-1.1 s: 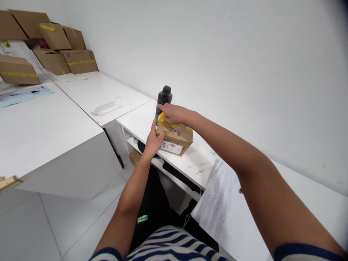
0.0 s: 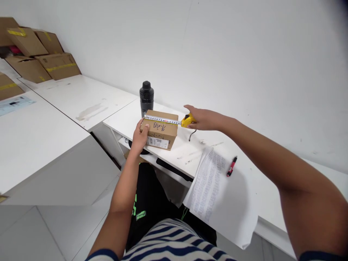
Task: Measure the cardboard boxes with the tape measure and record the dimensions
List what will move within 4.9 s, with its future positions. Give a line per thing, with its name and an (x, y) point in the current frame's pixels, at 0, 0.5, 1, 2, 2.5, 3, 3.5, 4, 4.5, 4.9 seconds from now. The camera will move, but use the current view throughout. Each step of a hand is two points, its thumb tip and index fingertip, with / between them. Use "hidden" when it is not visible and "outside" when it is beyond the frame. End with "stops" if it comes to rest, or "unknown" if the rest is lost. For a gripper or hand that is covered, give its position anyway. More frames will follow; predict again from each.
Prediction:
yellow tape measure: (188, 120) (183, 110) (228, 144) (221, 144) (222, 144) (221, 143) (221, 144) (220, 143) (221, 144) (224, 150)
red and black pen: (232, 166) (232, 166) (232, 166) (249, 163) (249, 164) (249, 165) (249, 166) (249, 165) (249, 165) (263, 170)
left hand: (147, 124)/(144, 118) (155, 123)/(142, 113) (231, 146)/(223, 137) (226, 143)/(217, 144) (227, 144)/(217, 145) (226, 143)/(217, 142) (227, 144)/(215, 139) (225, 144)/(215, 137) (227, 149)/(217, 137) (223, 154)/(224, 145)
right hand: (188, 127)/(183, 108) (183, 117)/(182, 97) (248, 150)/(246, 129) (235, 153)/(236, 165) (233, 155)/(234, 166) (233, 155)/(233, 165) (234, 156)/(234, 166) (234, 156)/(234, 166) (235, 155)/(232, 165) (257, 152)/(249, 154)

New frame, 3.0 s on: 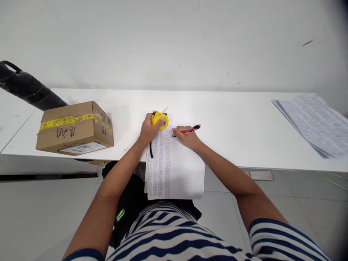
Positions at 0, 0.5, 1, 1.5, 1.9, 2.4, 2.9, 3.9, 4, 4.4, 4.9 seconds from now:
yellow tape measure: (160, 120) (160, 120) (160, 120) (161, 120) (166, 124) (164, 123) (155, 131) (103, 118) (103, 117) (96, 121) (73, 165)
red and black pen: (187, 130) (188, 131) (188, 130) (188, 130) (199, 129) (183, 125) (176, 131) (144, 155) stops
left hand: (163, 118)/(157, 119) (164, 119)/(155, 117) (163, 119)/(154, 115) (166, 123)/(156, 114) (167, 129)/(164, 120) (167, 129)/(162, 119) (138, 139)/(142, 120) (52, 130)/(52, 138) (53, 130)/(57, 139) (44, 130)/(50, 144) (70, 96)/(73, 108)
right hand: (171, 129)/(176, 138) (173, 129)/(177, 138) (172, 129)/(176, 138) (173, 128)/(176, 137) (188, 116)/(185, 118) (184, 121)/(185, 113) (157, 140)/(156, 123) (102, 123)/(96, 104) (102, 123)/(97, 104) (95, 132)/(99, 113) (65, 169)/(56, 154)

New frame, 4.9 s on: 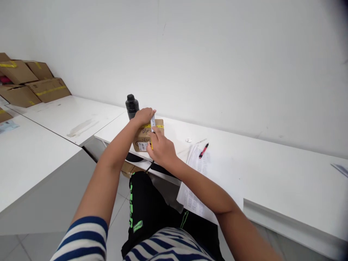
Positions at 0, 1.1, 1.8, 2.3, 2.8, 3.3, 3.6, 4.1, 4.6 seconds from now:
small cardboard box with yellow tape: (146, 136) (151, 135) (161, 142) stops
yellow tape measure: (152, 144) (179, 118) (155, 122) (151, 124) (173, 122) (148, 121) (146, 124) (158, 123) (190, 126)
left hand: (155, 110)/(151, 116) (162, 134)/(157, 118) (146, 133)/(147, 127) (151, 131)/(146, 122) (150, 131)/(151, 125) (149, 131)/(137, 125) (151, 133)/(139, 125) (150, 134)/(151, 127) (150, 132)/(151, 126)
right hand: (149, 143)/(147, 134) (175, 122)/(183, 106) (156, 124)/(151, 114) (152, 127)/(145, 118) (171, 128)/(166, 111) (150, 126)/(138, 109) (148, 128)/(137, 112) (158, 132)/(152, 116) (188, 132)/(187, 117)

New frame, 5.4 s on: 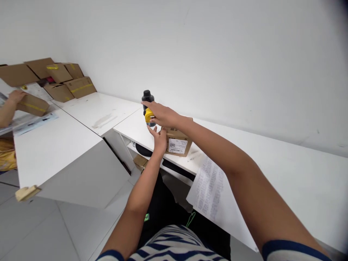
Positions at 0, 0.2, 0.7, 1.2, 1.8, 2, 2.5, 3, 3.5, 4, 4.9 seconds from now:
yellow tape measure: (149, 116) (155, 118) (225, 144) (219, 137) (219, 138) (220, 139) (216, 139) (217, 139) (217, 139) (217, 139) (219, 142)
red and black pen: (217, 152) (217, 152) (217, 152) (280, 152) (251, 160) (250, 161) (252, 162) (253, 162) (254, 163) (255, 162) (246, 162)
left hand: (163, 125)/(147, 124) (165, 131)/(146, 123) (226, 129)/(219, 126) (224, 125)/(226, 130) (222, 128)/(222, 132) (224, 130)/(223, 134) (223, 131)/(223, 134) (223, 131)/(223, 134) (223, 131)/(224, 134) (224, 131)/(223, 133) (225, 133)/(221, 128)
right hand: (153, 119)/(141, 104) (157, 124)/(150, 104) (239, 137)/(229, 126) (260, 143)/(256, 145) (234, 151)/(234, 161) (232, 151)/(236, 162) (233, 153)/(236, 163) (234, 154)/(237, 164) (233, 152)/(237, 163) (235, 153)/(240, 164) (247, 154)/(242, 150)

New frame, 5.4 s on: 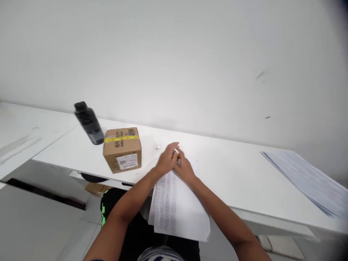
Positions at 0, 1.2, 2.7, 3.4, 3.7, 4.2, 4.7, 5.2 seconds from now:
yellow tape measure: (176, 155) (161, 192) (148, 135) (151, 140) (163, 160) (172, 176) (169, 186) (160, 146)
left hand: (176, 154)/(178, 147) (153, 217)/(137, 227) (114, 139)/(110, 135) (119, 139)/(118, 132) (170, 170)/(152, 162) (182, 182)/(159, 182) (159, 185)/(146, 186) (113, 137)/(104, 144)
right hand: (171, 163)/(173, 149) (164, 185)/(148, 181) (147, 138)/(145, 126) (149, 146)/(150, 132) (158, 166)/(162, 151) (165, 182)/(163, 167) (166, 184)/(166, 182) (158, 149)/(156, 135)

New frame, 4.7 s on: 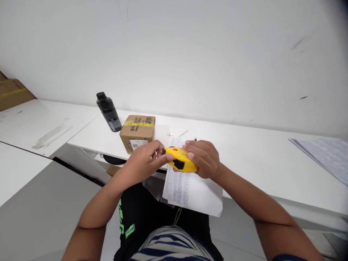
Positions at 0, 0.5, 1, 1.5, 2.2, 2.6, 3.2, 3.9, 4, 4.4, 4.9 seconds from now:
small cardboard box with yellow tape: (138, 132) (138, 132) (138, 132) (138, 132) (138, 132) (140, 136) (144, 144) stops
yellow tape measure: (181, 159) (171, 127) (162, 125) (162, 123) (163, 122) (176, 121) (152, 121) (166, 121) (167, 121) (165, 120) (160, 121)
left hand: (171, 155)/(159, 158) (129, 120)/(121, 127) (129, 120)/(131, 127) (131, 121)/(126, 130) (135, 118)/(131, 129) (152, 141)/(146, 123) (142, 123)/(136, 135) (136, 133)/(127, 145) (134, 132)/(127, 145) (129, 134)/(124, 143) (130, 134)/(127, 126)
right hand: (178, 160)/(177, 157) (170, 130)/(168, 117) (161, 127)/(158, 116) (161, 125)/(159, 115) (161, 129)/(162, 109) (172, 126)/(181, 106) (151, 128)/(146, 107) (168, 123)/(160, 113) (169, 123)/(161, 113) (168, 123)/(159, 113) (164, 126)/(156, 112)

